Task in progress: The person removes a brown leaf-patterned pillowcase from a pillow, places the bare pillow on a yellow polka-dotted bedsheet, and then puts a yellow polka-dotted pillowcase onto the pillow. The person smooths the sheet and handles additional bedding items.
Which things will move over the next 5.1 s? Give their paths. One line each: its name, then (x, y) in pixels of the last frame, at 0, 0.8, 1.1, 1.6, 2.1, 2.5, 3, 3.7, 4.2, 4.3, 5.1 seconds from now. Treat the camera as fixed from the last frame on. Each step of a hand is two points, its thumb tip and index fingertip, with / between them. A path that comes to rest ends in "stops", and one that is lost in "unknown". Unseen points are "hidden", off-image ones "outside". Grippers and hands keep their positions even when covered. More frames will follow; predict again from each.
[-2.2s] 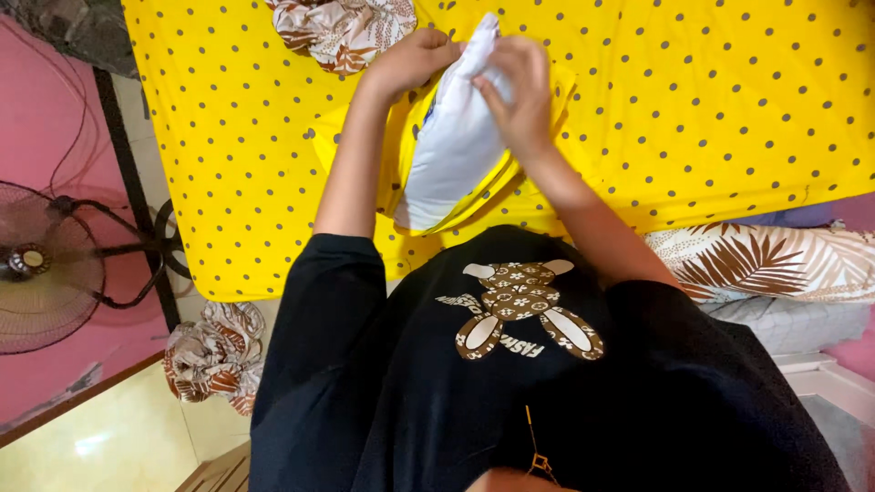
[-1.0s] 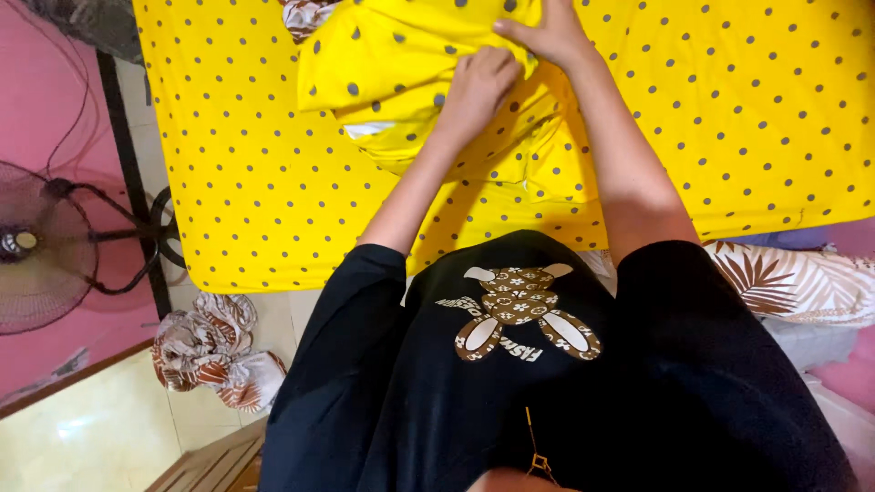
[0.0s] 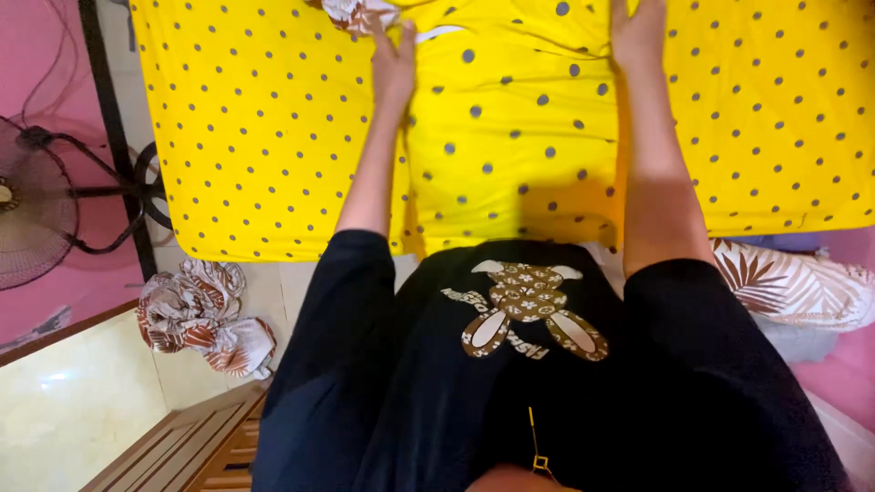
pillow in yellow polka-dot pillowcase: (513, 116) (522, 105) (519, 112) (512, 116) (505, 141) (501, 132) (480, 128) (485, 35) outside outside (491, 87)
left hand: (420, 35)/(382, 23) (480, 122)/(449, 82) (473, 130)/(456, 99) (433, 69)/(434, 44) (418, 126)/(417, 118) (405, 109)/(403, 114) (393, 64)/(392, 72) outside outside outside (422, 150)/(420, 154)

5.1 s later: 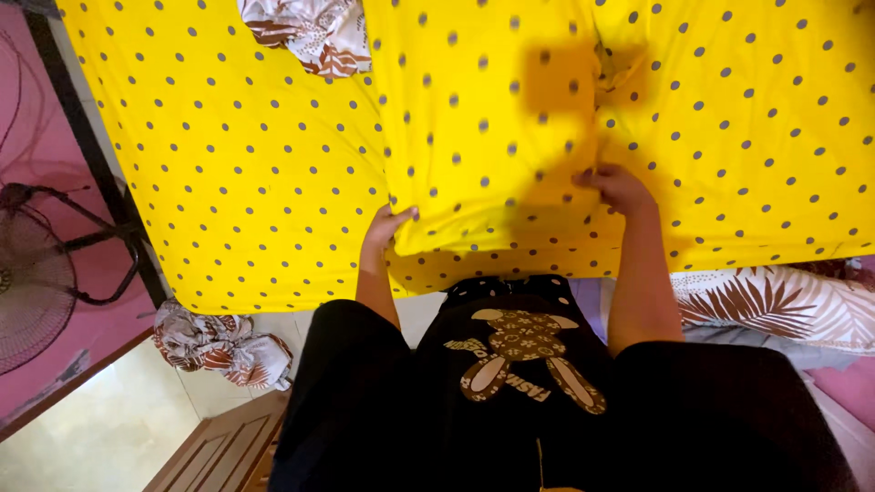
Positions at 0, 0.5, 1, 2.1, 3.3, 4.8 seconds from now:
pillow in yellow polka-dot pillowcase: (488, 116) (484, 121) (476, 125) (469, 132) (469, 132) (547, 128)
left hand: (416, 210)/(414, 210) (428, 212)/(420, 199) (471, 131)/(454, 93) (473, 140)/(450, 112) (405, 214)/(362, 200) (434, 150)/(394, 130)
right hand: (578, 183)/(580, 183) (564, 181)/(572, 170) (478, 141)/(481, 98) (498, 129)/(512, 95) (455, 236)/(466, 224) (709, 194)/(727, 191)

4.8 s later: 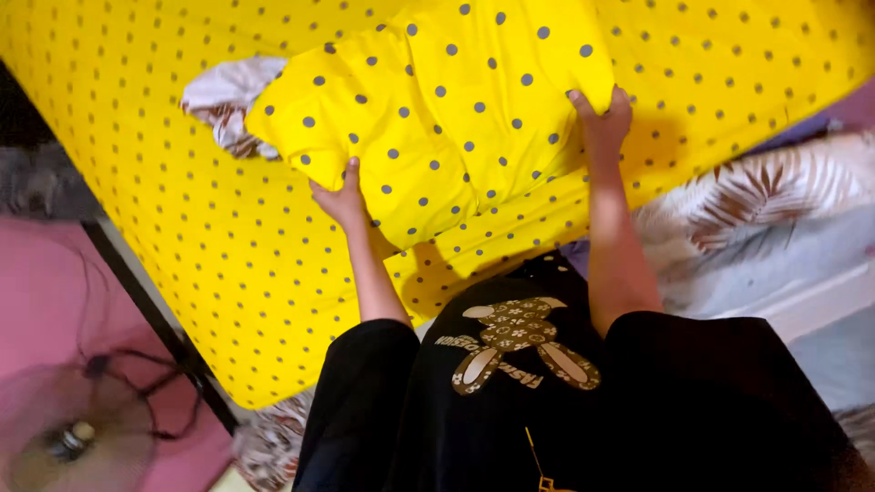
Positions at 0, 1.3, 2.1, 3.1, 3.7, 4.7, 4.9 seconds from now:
pillow in yellow polka-dot pillowcase: (444, 116) outside (719, 22) stops
light grey checked pillow: (766, 267) (766, 267) (766, 267) (766, 267) (766, 267) (761, 282) (789, 293)
left hand: (354, 160)/(321, 159) outside (730, 69)/(761, 7) (664, 256)/(705, 212) (780, 314)/(845, 293) (732, 293)/(757, 266) (737, 303)/(761, 277)
right hand: (574, 97)/(588, 90) outside (785, 111)/(849, 98) (746, 273)/(810, 283) (815, 365)/(867, 380) (722, 286)/(736, 291) (756, 319)/(765, 320)

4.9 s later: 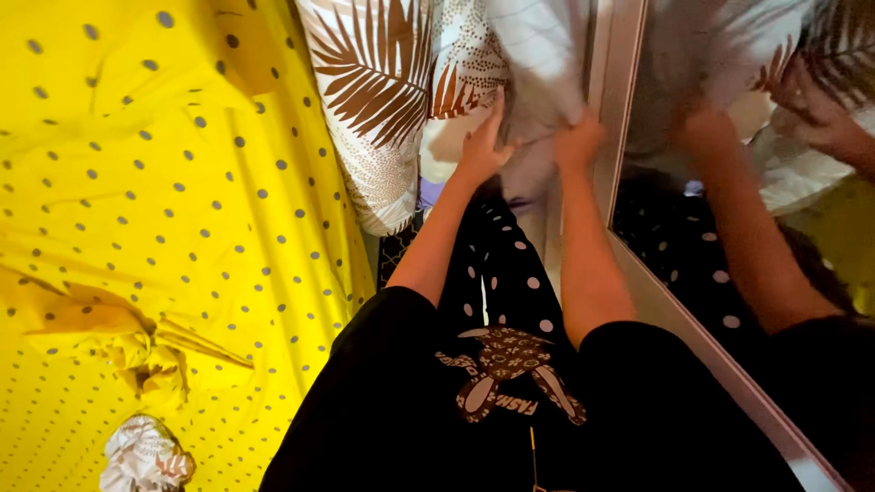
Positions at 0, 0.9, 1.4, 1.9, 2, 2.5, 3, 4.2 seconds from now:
light grey checked pillow: (540, 61) (461, 280) (327, 316) (291, 304) (254, 336) outside outside outside
left hand: (518, 143)/(495, 91) (314, 241)/(219, 126) (109, 384)/(114, 343) outside/(105, 474) outside/(93, 474) outside outside outside
right hand: (560, 120)/(572, 106) (514, 469)/(520, 453) (404, 438)/(384, 366) (327, 212)/(356, 111) (267, 274)/(261, 199) outside outside outside

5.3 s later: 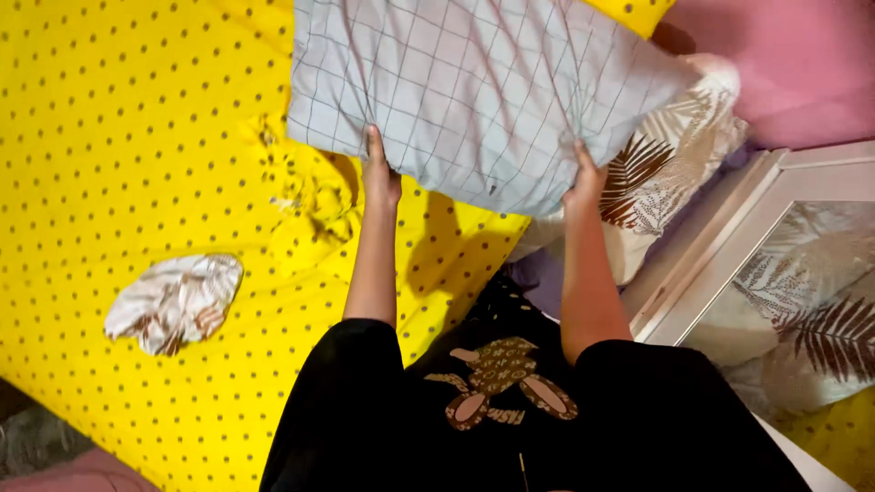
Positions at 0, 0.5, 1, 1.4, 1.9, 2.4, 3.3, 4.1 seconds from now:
light grey checked pillow: (472, 96) (529, 35) (519, 58) stops
cream pillow: (632, 249) (632, 249) (632, 249) (632, 249) (632, 249) (632, 249) (716, 348) (551, 451)
brown leaf-patterned pillowcase: (684, 184) (684, 184) (684, 184) (684, 184) (684, 184) (684, 184) (774, 292) (430, 357)
left hand: (372, 130)/(375, 121) (442, 38)/(403, 27) (489, 97)/(465, 54) (572, 228)/(573, 178) (615, 279)/(625, 243) (595, 260)/(611, 234) (636, 343)/(664, 286) (458, 463)/(437, 448)
right hand: (577, 142)/(595, 136) (636, 36)/(666, 31) (628, 109)/(656, 92) (645, 230)/(681, 219) (659, 295)/(683, 293) (589, 264)/(632, 266) (710, 345)/(744, 344) (545, 459)/(575, 461)

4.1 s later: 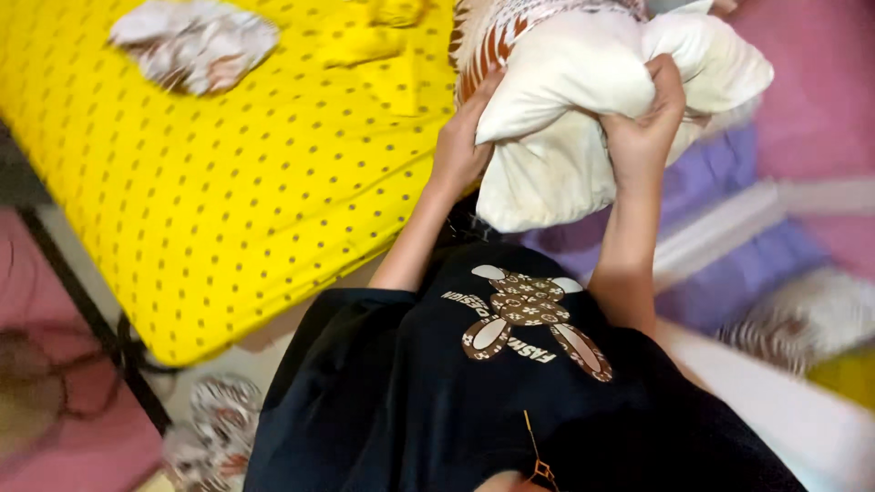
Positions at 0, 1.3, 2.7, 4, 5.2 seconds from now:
cream pillow: (588, 109) (314, 13) (169, 118) (243, 142) (252, 105)
brown leaf-patterned pillowcase: (506, 34) (248, 99) (287, 120) (357, 100) (375, 85)
left hand: (492, 126)/(498, 70) (212, 38)/(207, 16) (188, 78)/(167, 54) (265, 112)/(215, 86) (147, 77)/(163, 82)
right hand: (589, 95)/(623, 81) (266, 51)/(252, 55) (220, 52)/(194, 9) (353, 136)/(339, 80) (338, 27)/(334, 4)

